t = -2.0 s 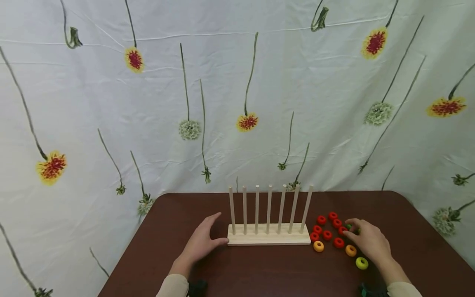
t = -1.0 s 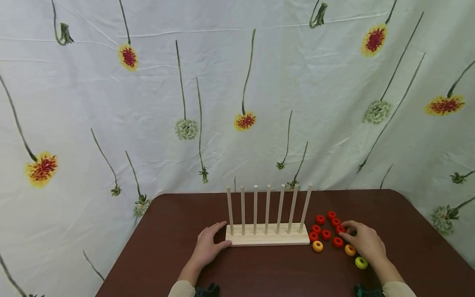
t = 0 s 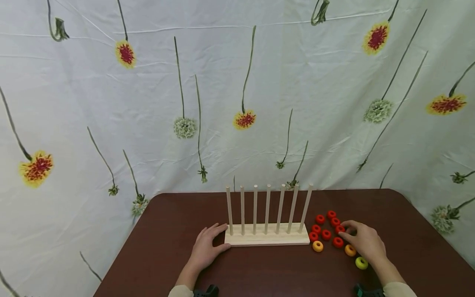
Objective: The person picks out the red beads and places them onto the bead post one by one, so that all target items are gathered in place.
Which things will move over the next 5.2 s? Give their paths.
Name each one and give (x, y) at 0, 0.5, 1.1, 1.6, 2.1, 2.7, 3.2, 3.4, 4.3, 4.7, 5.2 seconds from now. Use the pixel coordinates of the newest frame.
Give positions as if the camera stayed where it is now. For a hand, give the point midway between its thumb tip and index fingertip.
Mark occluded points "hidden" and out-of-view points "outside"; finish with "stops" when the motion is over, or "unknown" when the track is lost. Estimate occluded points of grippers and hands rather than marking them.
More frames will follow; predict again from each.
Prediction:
red bead: (341, 229) (341, 220) (335, 201) (332, 183) (321, 176) (298, 172) (278, 173) (268, 174) (236, 179) (229, 181) (228, 186)
right hand: (329, 230) (329, 221) (325, 202) (320, 184) (309, 177) (288, 172) (268, 175) (257, 176) (226, 181) (218, 183) (217, 187)

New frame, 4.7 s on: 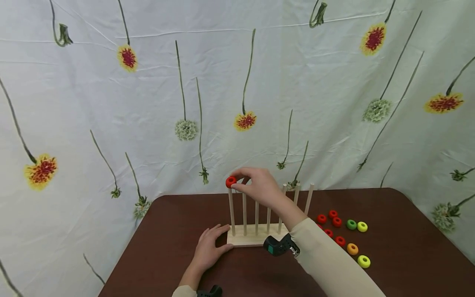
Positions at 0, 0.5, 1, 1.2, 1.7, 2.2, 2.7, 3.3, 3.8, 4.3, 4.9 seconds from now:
red bead: (231, 181) (230, 187) (230, 189) (229, 196) (234, 233) stops
right hand: (220, 183) (219, 188) (220, 191) (221, 191) (221, 191) (222, 188) (227, 182) (243, 185) (262, 188) (285, 191) (304, 198)

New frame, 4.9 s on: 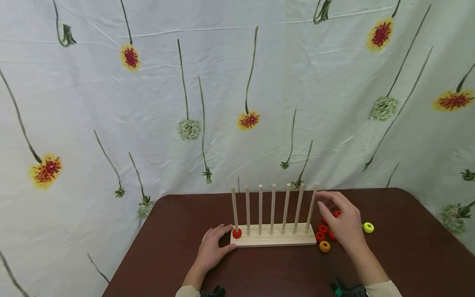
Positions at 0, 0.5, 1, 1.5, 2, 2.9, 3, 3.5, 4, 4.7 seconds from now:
right hand: (308, 198) (320, 203) (326, 207) (330, 213) (331, 218) (332, 221) stops

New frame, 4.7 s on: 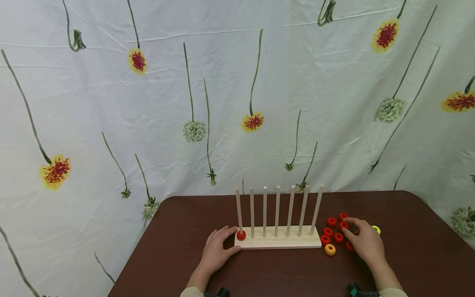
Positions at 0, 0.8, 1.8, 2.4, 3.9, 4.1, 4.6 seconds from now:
red bead: (344, 225) (341, 218) (337, 206) (337, 192) (282, 185) (276, 185) (263, 187)
right hand: (334, 225) (330, 219) (325, 204) (325, 190) (271, 185) (264, 186) (251, 187)

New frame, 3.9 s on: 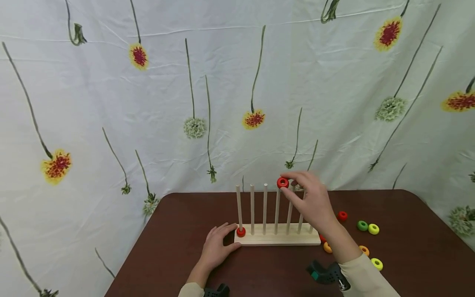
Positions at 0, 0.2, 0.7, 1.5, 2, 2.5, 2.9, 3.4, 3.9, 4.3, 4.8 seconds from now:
red bead: (283, 182) (276, 183) (263, 184) (247, 182) (239, 182) (238, 185) (238, 186) (241, 228) stops
right hand: (272, 183) (264, 184) (252, 185) (235, 181) (227, 182) (227, 184) (227, 185) (226, 186) (229, 185) (243, 182) (281, 185)

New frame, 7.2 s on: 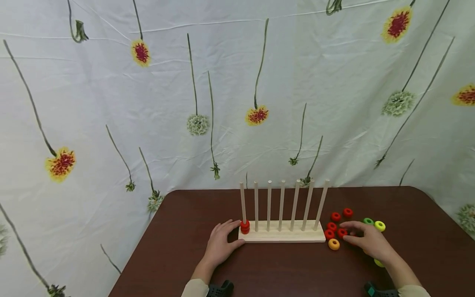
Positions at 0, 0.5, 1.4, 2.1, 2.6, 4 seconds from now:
red bead: (342, 233) (343, 233) (346, 216) (345, 195) (334, 188) (270, 184)
right hand: (330, 231) (331, 231) (335, 215) (334, 194) (322, 188) (259, 182)

